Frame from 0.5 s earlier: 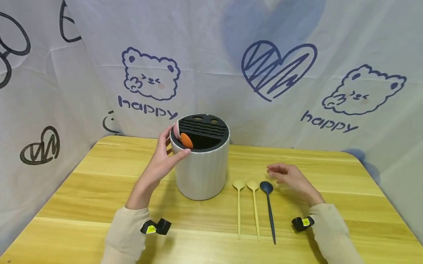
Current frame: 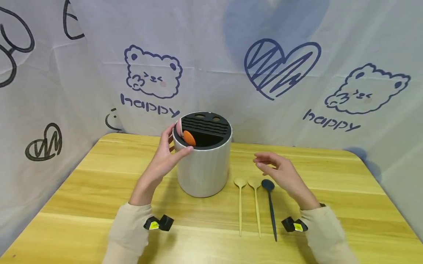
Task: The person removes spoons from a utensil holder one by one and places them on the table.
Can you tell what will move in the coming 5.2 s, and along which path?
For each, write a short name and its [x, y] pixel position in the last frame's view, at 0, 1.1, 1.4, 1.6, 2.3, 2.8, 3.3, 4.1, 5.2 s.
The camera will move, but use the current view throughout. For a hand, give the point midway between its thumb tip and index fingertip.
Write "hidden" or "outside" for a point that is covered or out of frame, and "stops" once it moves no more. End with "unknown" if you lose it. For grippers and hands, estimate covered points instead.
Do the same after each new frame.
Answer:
orange spoon: [189, 139] [189, 139] [189, 139] [189, 139] [188, 137] [188, 137] [189, 135] [195, 135] [209, 109]
right hand: [251, 158] [206, 136] [198, 135] [194, 136] [190, 139] [190, 139] [192, 135] [196, 127] [213, 92]

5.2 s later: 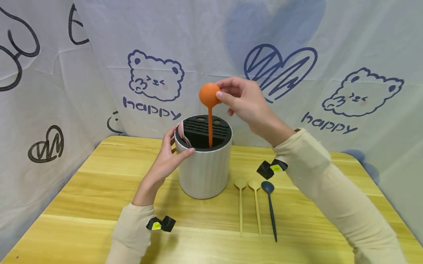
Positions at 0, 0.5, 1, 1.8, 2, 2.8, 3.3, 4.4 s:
orange spoon: [210, 111] [216, 100] [225, 106] [236, 138] [239, 147] [252, 176] [260, 179] [284, 198]
right hand: [214, 94] [222, 83] [231, 87] [240, 117] [242, 126] [251, 149] [256, 156] [277, 173]

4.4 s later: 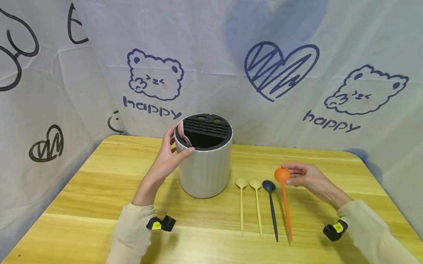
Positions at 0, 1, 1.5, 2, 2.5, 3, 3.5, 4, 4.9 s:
orange spoon: [285, 198] [289, 203] [289, 206] stops
right hand: [278, 172] [282, 179] [280, 183] [278, 183] [278, 183] [278, 165] [253, 139] [217, 127] [183, 133]

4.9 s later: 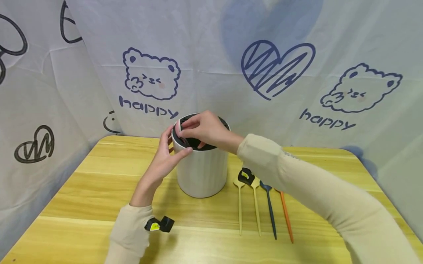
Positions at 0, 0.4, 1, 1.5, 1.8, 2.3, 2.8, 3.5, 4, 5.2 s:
white spoon: hidden [181, 125] [187, 126] [188, 129] [191, 127] [194, 121] [198, 104] [214, 82] [215, 116] [228, 161]
right hand: [180, 132] [178, 130] [185, 129] [190, 127] [193, 122] [196, 112] [203, 89] [219, 62] [214, 93] [226, 137]

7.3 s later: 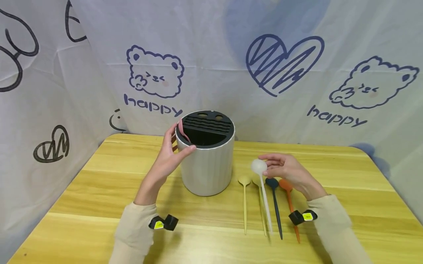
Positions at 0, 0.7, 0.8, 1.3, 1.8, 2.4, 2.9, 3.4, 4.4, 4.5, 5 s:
white spoon: [263, 189] [285, 194] [289, 195] [303, 198] [307, 199] [307, 201] [307, 202] [307, 204] [308, 207] stops
right hand: [257, 164] [275, 169] [279, 169] [292, 173] [296, 176] [296, 177] [295, 180] [294, 182] [295, 181] [296, 181] [295, 171]

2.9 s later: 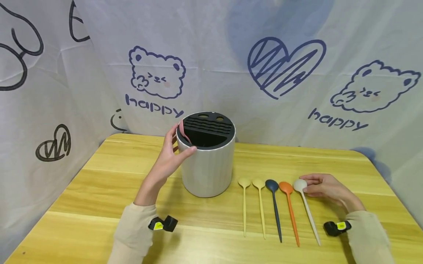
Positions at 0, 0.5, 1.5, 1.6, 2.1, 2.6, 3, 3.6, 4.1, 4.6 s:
right hand: [295, 182] [294, 184] [295, 184] [295, 184] [295, 173] [257, 155] [228, 134] [204, 126] [190, 126] [182, 133]

